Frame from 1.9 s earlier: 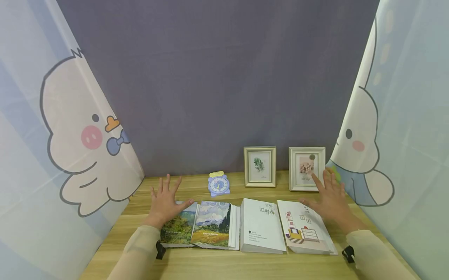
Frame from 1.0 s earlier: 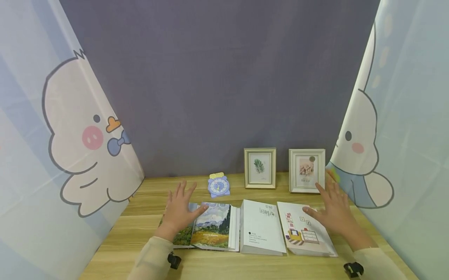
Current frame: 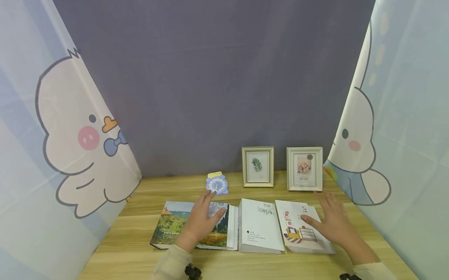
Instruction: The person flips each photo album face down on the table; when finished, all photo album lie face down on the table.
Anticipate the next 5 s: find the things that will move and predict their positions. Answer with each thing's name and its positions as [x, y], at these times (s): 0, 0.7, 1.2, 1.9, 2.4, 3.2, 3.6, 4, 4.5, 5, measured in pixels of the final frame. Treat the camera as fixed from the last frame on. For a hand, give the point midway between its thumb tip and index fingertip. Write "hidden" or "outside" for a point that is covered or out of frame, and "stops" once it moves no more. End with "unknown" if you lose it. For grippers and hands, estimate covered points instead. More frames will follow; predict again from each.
left hand: [219, 204] [244, 209] [255, 212] [267, 218] [272, 221] [281, 231] [284, 235] [288, 238] [289, 240] [289, 236]
right hand: [312, 208] [311, 215] [309, 221] [308, 231] [309, 238] [315, 240] stops

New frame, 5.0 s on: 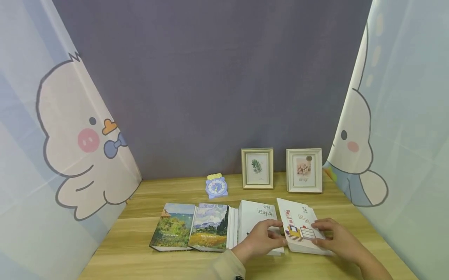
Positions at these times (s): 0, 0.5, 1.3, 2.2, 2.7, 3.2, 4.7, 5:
white and pink photo album with cartoon room cover: [303, 226] [302, 224] [297, 222] [301, 223] [303, 223] [307, 225] [313, 228] [314, 229]
left hand: [288, 238] [291, 235] [294, 233] [298, 235] [301, 240] [304, 241] [310, 252] [312, 256]
right hand: [315, 240] [315, 237] [310, 233] [312, 228] [316, 225] [321, 221] [336, 223] [337, 227]

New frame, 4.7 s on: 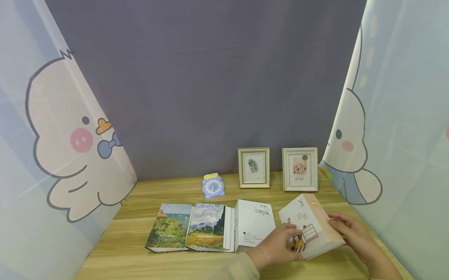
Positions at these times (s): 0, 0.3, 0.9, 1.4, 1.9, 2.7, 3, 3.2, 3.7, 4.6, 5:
left hand: [307, 251] [308, 254] [309, 259] [309, 258] [309, 257] [312, 256] [309, 251] [305, 247] [289, 237] [255, 227] [245, 225]
right hand: [331, 222] [333, 226] [334, 227] [333, 230] [332, 233] [329, 229] [327, 227] [326, 226] [312, 220] [283, 221] [277, 224]

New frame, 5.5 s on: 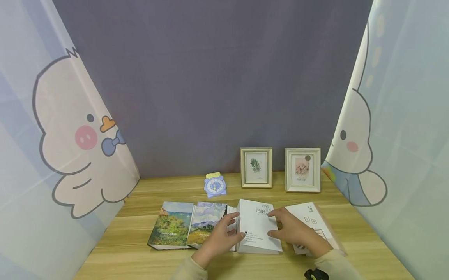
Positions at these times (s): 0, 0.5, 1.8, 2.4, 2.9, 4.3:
right hand: [269, 230] [267, 236] [267, 235] [266, 234] [265, 233] [259, 222]

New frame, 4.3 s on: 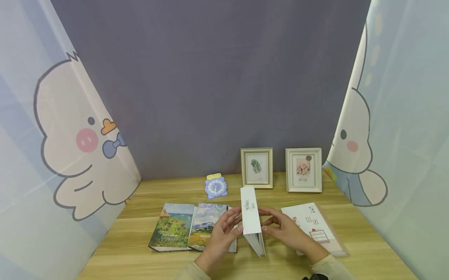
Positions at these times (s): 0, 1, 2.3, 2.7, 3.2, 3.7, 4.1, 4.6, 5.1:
white photo album with black lettering: [253, 222] [255, 221] [257, 223] [257, 223] [258, 224] [259, 225] stops
left hand: [240, 222] [245, 226] [250, 237] [249, 238] [248, 238] [248, 239] [249, 240] [250, 246] [245, 234]
right hand: [260, 223] [264, 218] [270, 216] [271, 217] [273, 223] [275, 228] [276, 230] [276, 230] [277, 224]

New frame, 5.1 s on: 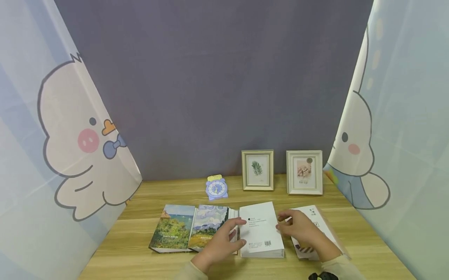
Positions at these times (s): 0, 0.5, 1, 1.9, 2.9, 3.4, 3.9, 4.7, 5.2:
left hand: [246, 236] [222, 224] [195, 220] [192, 222] [193, 226] stops
right hand: [278, 226] [266, 222] [245, 224] [224, 231] [218, 239] [219, 242] stops

